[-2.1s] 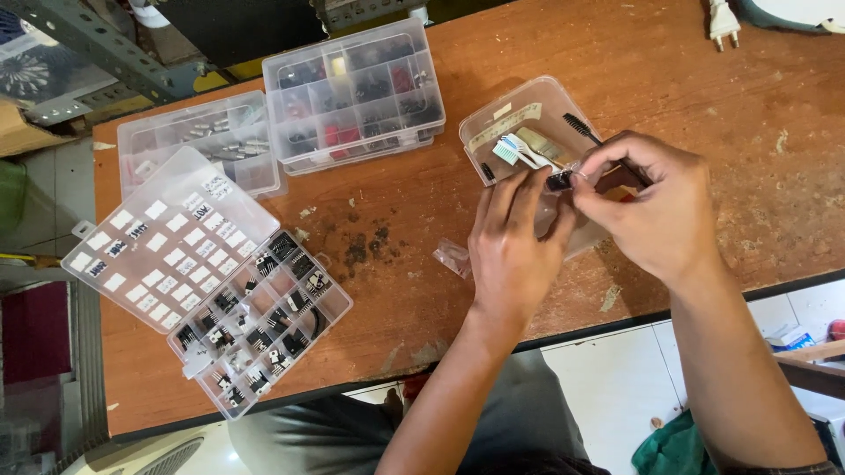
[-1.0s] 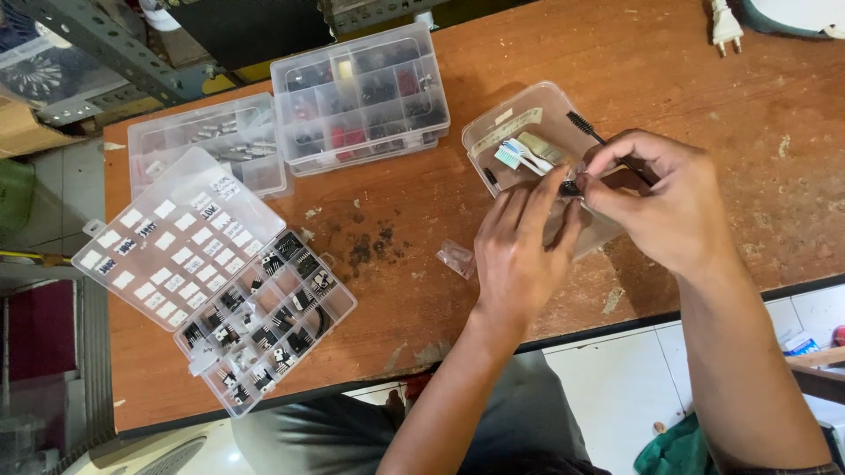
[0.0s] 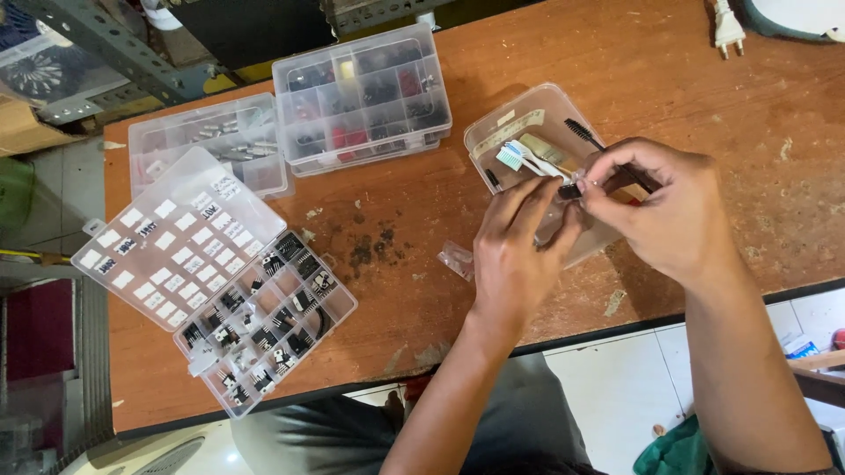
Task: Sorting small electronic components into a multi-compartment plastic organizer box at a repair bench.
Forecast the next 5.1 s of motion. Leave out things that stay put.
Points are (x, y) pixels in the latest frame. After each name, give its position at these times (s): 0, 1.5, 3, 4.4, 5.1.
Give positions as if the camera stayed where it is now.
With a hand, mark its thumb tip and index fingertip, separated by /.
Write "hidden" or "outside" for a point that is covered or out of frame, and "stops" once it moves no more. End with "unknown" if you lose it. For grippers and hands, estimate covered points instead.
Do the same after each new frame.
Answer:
black spoolie brush: (605, 150) (566, 155) (657, 147) (447, 263) (429, 279)
small clear plastic bag: (572, 187) (531, 201) hidden (460, 240) (460, 240)
small black IC chip: hidden hidden hidden (400, 265) (384, 273)
left hand: (573, 211)/(556, 182) (517, 221)/(517, 202) (510, 201)/(518, 201) (405, 272)/(403, 250) (382, 275)/(381, 253)
right hand: (586, 190)/(588, 184) (534, 201)/(542, 180) (645, 149)/(625, 137) (440, 265)/(437, 253) (425, 280)/(419, 271)

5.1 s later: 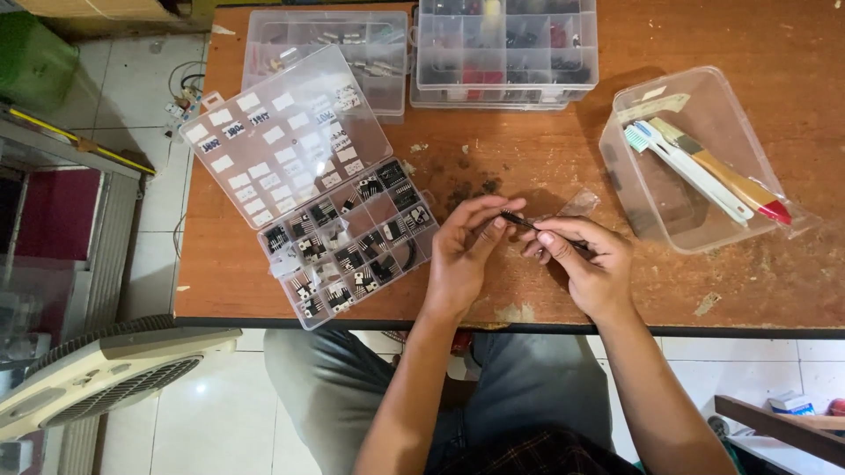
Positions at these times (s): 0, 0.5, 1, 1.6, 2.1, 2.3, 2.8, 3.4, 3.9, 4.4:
black spoolie brush: (544, 234) (546, 230) (540, 216) (521, 221) (515, 231) (522, 223) (516, 229) stops
small black IC chip: (503, 216) (504, 216) (467, 211) (470, 220) (474, 224) (474, 223) (478, 225) (477, 223) (469, 227) (478, 228)
left hand: (502, 217)/(504, 196) (509, 221)/(506, 197) (469, 217)/(460, 192) (470, 229)/(456, 203) (472, 231)/(451, 208) (474, 231)/(452, 210) (480, 233)/(460, 211) (479, 232)/(455, 214) stops
right hand: (540, 234)/(535, 224) (539, 231)/(533, 223) (537, 221)/(531, 209) (519, 226)/(514, 211) (518, 232)/(512, 227) (516, 231)/(512, 223) (511, 232)/(507, 227) (514, 228)/(512, 222) (514, 232)/(513, 227) (510, 235)/(509, 228)

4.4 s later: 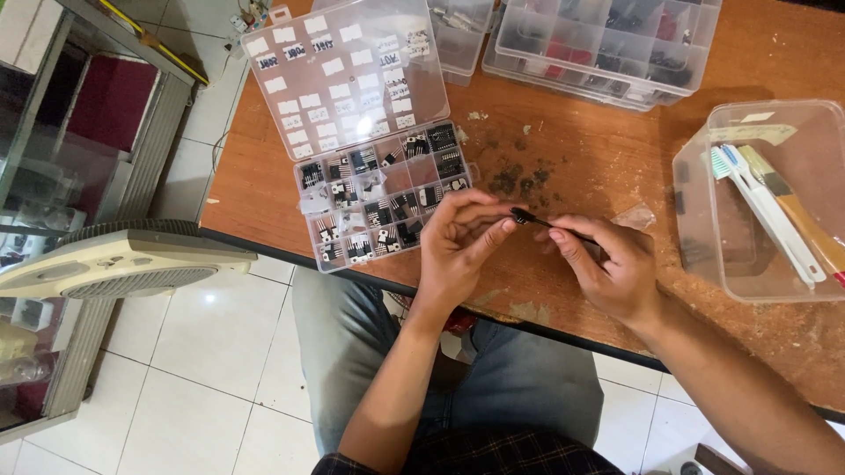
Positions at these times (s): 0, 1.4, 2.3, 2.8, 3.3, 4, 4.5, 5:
black spoolie brush: (553, 227) (560, 216) (580, 189) (591, 200) (568, 200) (566, 201) (514, 245) (505, 267)
small black IC chip: (516, 218) hidden hidden (522, 187) (536, 189) (523, 194) (465, 242) hidden
left hand: (511, 224)/(492, 198) (527, 222)/(518, 184) (545, 306)/(543, 308) (527, 199)/(526, 173) (546, 197)/(545, 155) (520, 195)/(527, 160) (465, 246)/(467, 209) (453, 290)/(458, 254)
right hand: (547, 234)/(548, 226) (559, 225)/(559, 219) (576, 188)/(575, 184) (587, 200)/(591, 194) (565, 201)/(568, 196) (570, 201)/(570, 199) (514, 244)/(510, 238) (508, 266)/(502, 260)

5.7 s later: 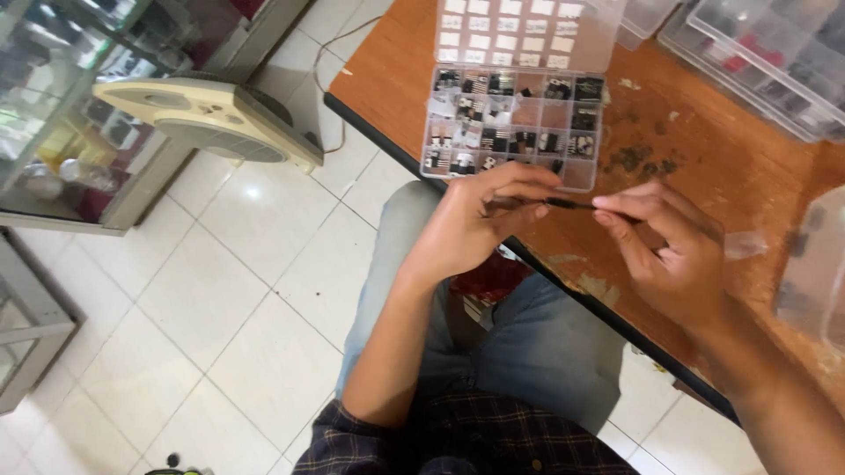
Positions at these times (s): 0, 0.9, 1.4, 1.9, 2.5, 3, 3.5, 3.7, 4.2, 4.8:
black spoolie brush: (593, 207) (650, 207) (672, 190) (699, 181) (707, 169) (706, 179) (696, 182) (698, 179) (706, 178) (685, 182)
small black IC chip: hidden hidden (626, 172) (665, 151) (682, 141) (675, 147) (671, 157) (671, 156) (672, 157) (674, 138)
left hand: (546, 206)/(560, 183) (612, 194)/(658, 167) (621, 177)/(639, 152) (659, 155)/(684, 128) (681, 147)/(705, 119) (659, 144)/(695, 133) (660, 158)/(699, 138) (661, 156)/(696, 141) (656, 162)/(688, 142) (670, 152)/(678, 121)
right hand: (597, 210)/(597, 205) (652, 214)/(656, 208) (673, 195)/(676, 188) (702, 182)/(700, 176) (706, 170)/(706, 165) (707, 178)/(709, 178) (699, 182)/(700, 182) (702, 181)/(703, 183) (712, 179)/(708, 178) (680, 195)/(685, 183)

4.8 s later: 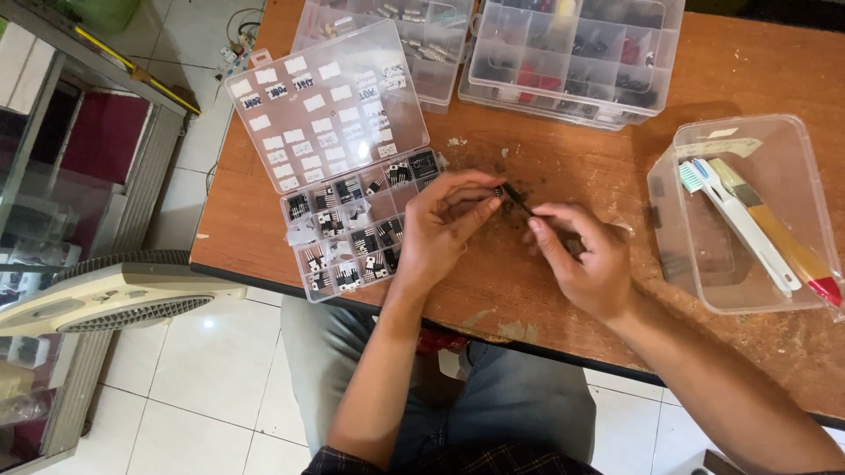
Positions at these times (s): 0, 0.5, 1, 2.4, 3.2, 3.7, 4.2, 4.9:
black spoolie brush: (533, 215) (536, 212) (539, 211) (543, 208) (554, 204) (547, 209) (559, 209) (540, 213)
small black IC chip: (499, 191) (509, 189) (511, 192) (511, 194) (517, 196) (514, 197) stops
right hand: (536, 227)/(533, 216) (534, 219)/(535, 211) (540, 220)/(538, 212) (546, 221)/(542, 217) (549, 210)/(550, 207) (542, 216)/(540, 213) (558, 210)/(553, 205) (545, 218)/(537, 213)

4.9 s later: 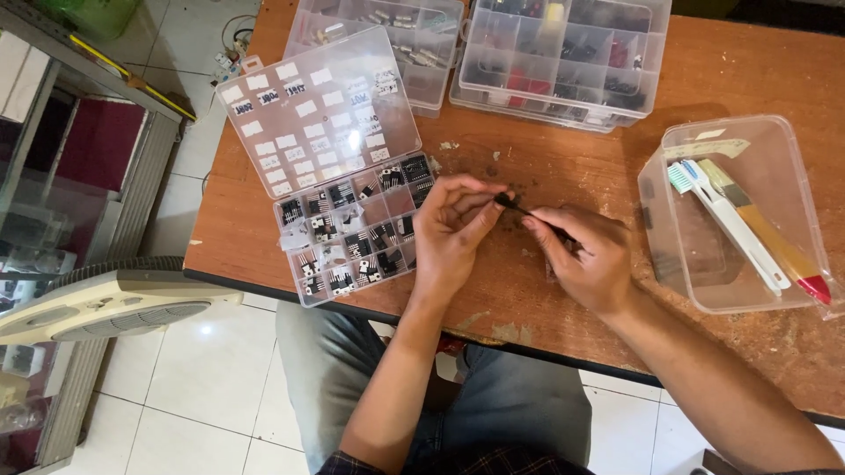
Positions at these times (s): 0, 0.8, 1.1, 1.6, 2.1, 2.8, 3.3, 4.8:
black spoolie brush: (532, 216) (540, 207) (554, 192) (557, 196) (607, 253) outside (805, 288) outside
clear plastic tub with brushes: (733, 214) (733, 214) (733, 214) (733, 214) (733, 214) (744, 235) (732, 226) (724, 226)
left hand: (502, 205)/(483, 187) (493, 199)/(489, 189) (493, 211)/(506, 200) (514, 225)/(513, 209) (569, 236)/(568, 198) (691, 231)/(692, 222) (720, 219)/(668, 188) (683, 251)/(653, 212)
right hand: (537, 221)/(530, 216) (540, 217)/(536, 213) (553, 195)/(550, 198) (552, 190)/(550, 190) (601, 252)/(595, 247) outside (752, 303)/(771, 290) (844, 285)/outside

